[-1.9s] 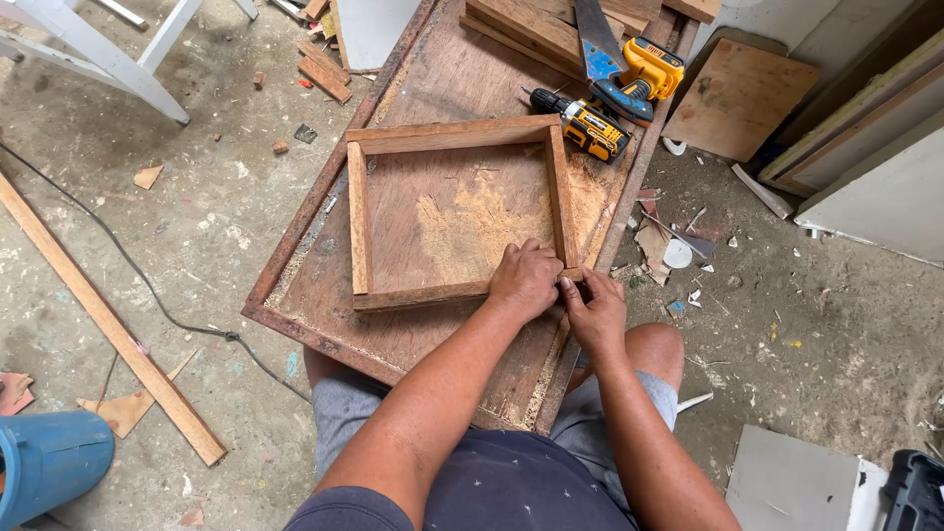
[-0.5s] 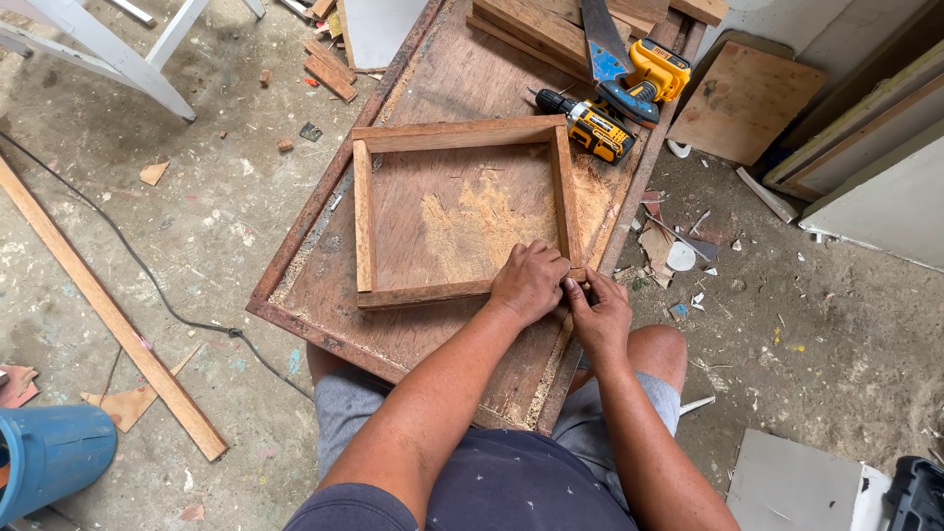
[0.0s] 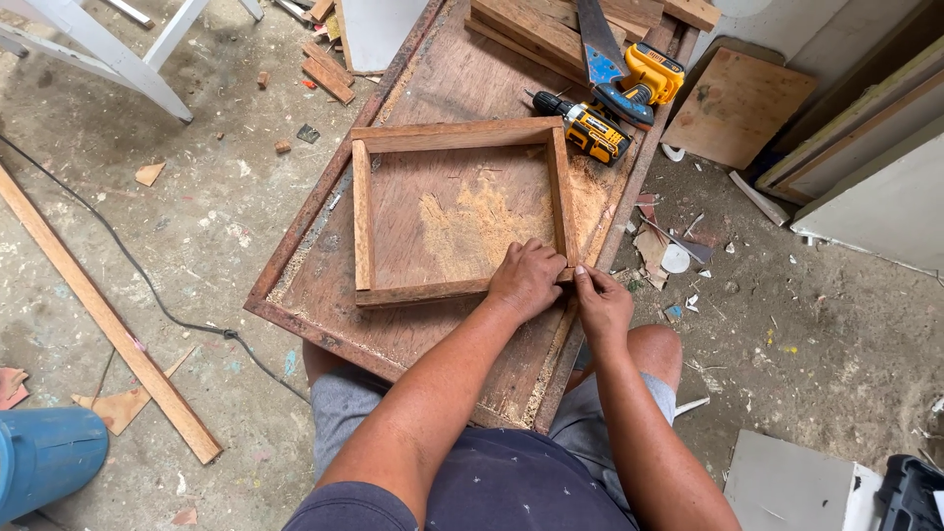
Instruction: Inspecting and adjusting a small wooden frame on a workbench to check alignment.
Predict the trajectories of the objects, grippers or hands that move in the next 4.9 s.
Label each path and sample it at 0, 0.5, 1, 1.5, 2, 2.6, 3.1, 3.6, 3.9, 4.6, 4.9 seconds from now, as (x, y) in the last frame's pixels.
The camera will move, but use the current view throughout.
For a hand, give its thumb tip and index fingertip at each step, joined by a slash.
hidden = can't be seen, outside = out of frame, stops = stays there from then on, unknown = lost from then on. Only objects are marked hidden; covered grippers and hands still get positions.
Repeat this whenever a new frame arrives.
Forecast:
left hand: (557, 287)/(555, 277) (474, 275)/(459, 246) (478, 281)/(453, 258) (478, 279)/(453, 255) (478, 280)/(454, 252) (478, 279)/(455, 250) (476, 278)/(452, 249) (421, 251)/(402, 227) (385, 301)/(330, 253) (378, 314)/(359, 294) (377, 310)/(358, 291)
right hand: (578, 270)/(578, 265) (585, 250)/(590, 239) (551, 145)/(573, 130) (544, 150)/(562, 129) (547, 152)/(560, 129) (548, 151)/(562, 128) (551, 152)/(564, 143) (596, 304)/(615, 284) (548, 347)/(569, 310) (562, 292)/(576, 274) (561, 290)/(574, 271)

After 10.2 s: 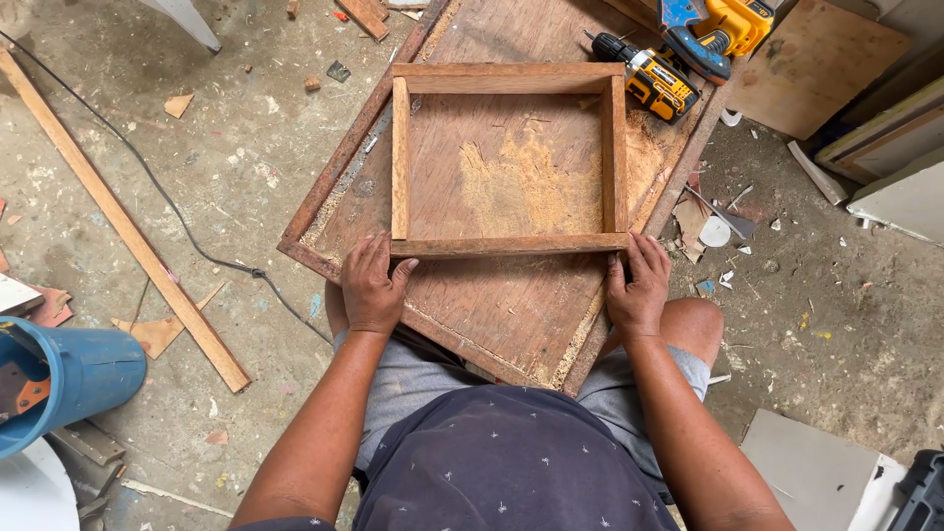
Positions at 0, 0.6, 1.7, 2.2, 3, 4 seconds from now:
left hand: (417, 261)/(389, 235) (417, 261)/(389, 235) (417, 261)/(389, 235) (417, 262)/(389, 235) (417, 262)/(389, 235) (395, 221)/(348, 202)
right hand: (610, 254)/(624, 235) (611, 255)/(624, 235) (611, 254)/(624, 235) (612, 255)/(625, 236) (612, 255)/(624, 236) (650, 249)/(663, 219)

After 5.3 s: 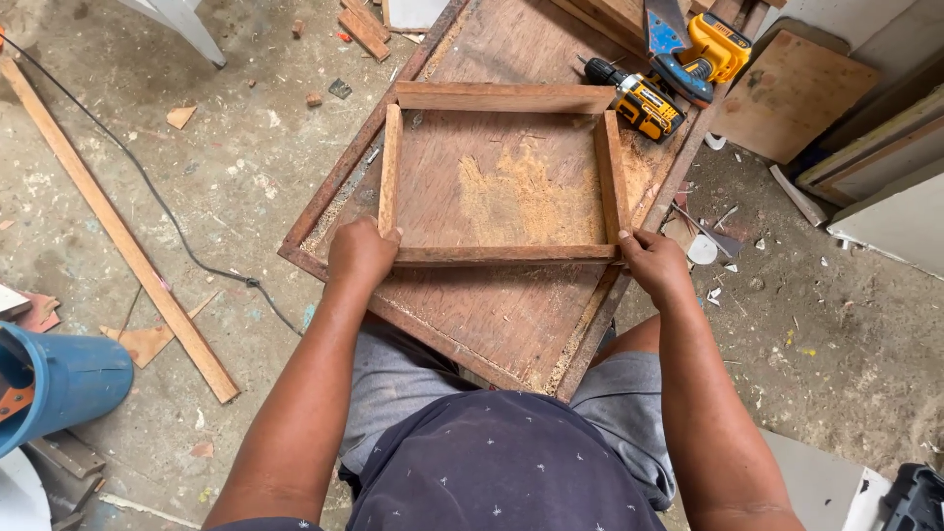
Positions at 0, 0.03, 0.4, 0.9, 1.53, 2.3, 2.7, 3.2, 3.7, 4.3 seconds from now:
left hand: (400, 239)/(380, 245) (399, 238)/(380, 245) (383, 244)/(378, 252) (387, 265)/(391, 244) stops
right hand: (628, 233)/(634, 232) (626, 233)/(633, 234) (619, 235)/(626, 236) (606, 268)/(606, 237) (626, 268)/(611, 241) (625, 264)/(609, 244) (620, 263)/(605, 239) (618, 265)/(608, 246) stops

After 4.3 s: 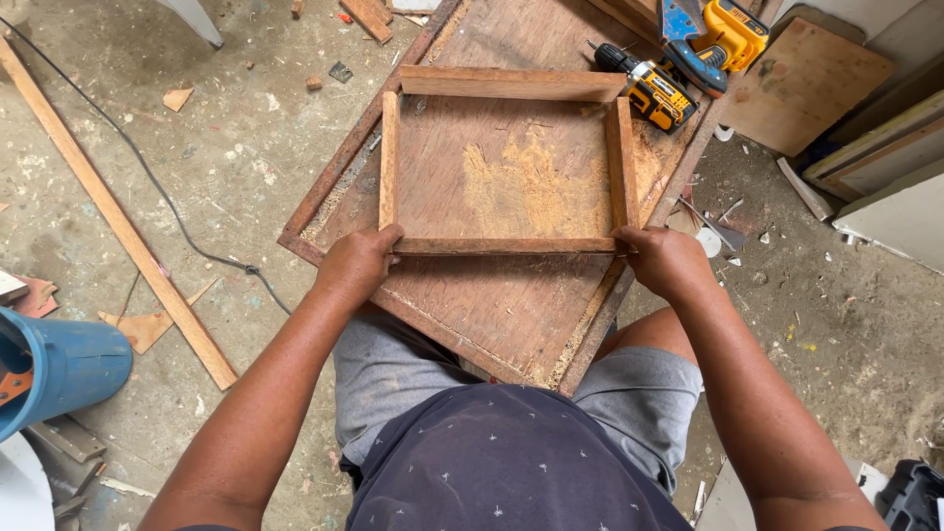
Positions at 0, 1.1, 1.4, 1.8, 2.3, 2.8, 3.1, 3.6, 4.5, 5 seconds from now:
left hand: (392, 260)/(395, 246) (391, 260)/(396, 246) (390, 260)/(396, 246) (391, 263)/(395, 244) (389, 258)/(396, 251) (387, 253)/(397, 248) (386, 256)/(398, 251) (385, 259)/(397, 252) (394, 271)/(408, 214) (400, 112)/(389, 76)
right hand: (629, 258)/(616, 239) (623, 257)/(619, 247) (624, 258)/(617, 245) (620, 259)/(617, 245) (623, 257)/(618, 245) (622, 262)/(617, 244) (621, 258)/(619, 247) (623, 258)/(619, 246) (627, 267)/(614, 223) (654, 160)/(663, 138)

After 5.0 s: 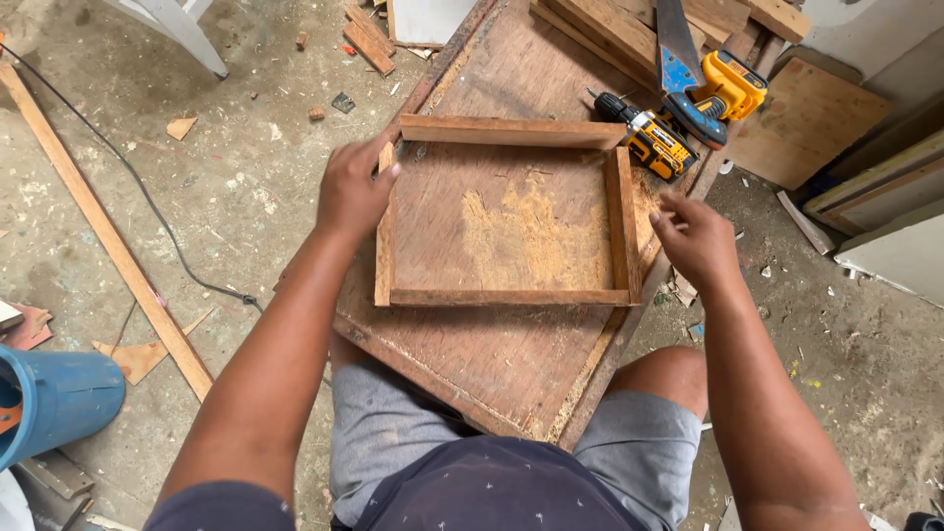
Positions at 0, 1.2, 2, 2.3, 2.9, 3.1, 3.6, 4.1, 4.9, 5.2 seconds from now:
left hand: (397, 171)/(387, 136) (405, 118)/(367, 111) (393, 321)/(405, 272) (395, 318)/(397, 295) (396, 321)/(397, 294) (395, 320)/(397, 291) (397, 319)/(400, 288) (394, 318)/(398, 290) (393, 320)/(405, 281) (392, 316)/(393, 252)
right hand: (652, 218)/(661, 196) (611, 122)/(617, 94) (622, 314)/(615, 283) (622, 312)/(620, 298) (622, 313)/(620, 298) (621, 310)/(621, 297) (621, 312)/(620, 297) (621, 309)/(616, 293) (621, 314)/(613, 282) (641, 326)/(642, 256)

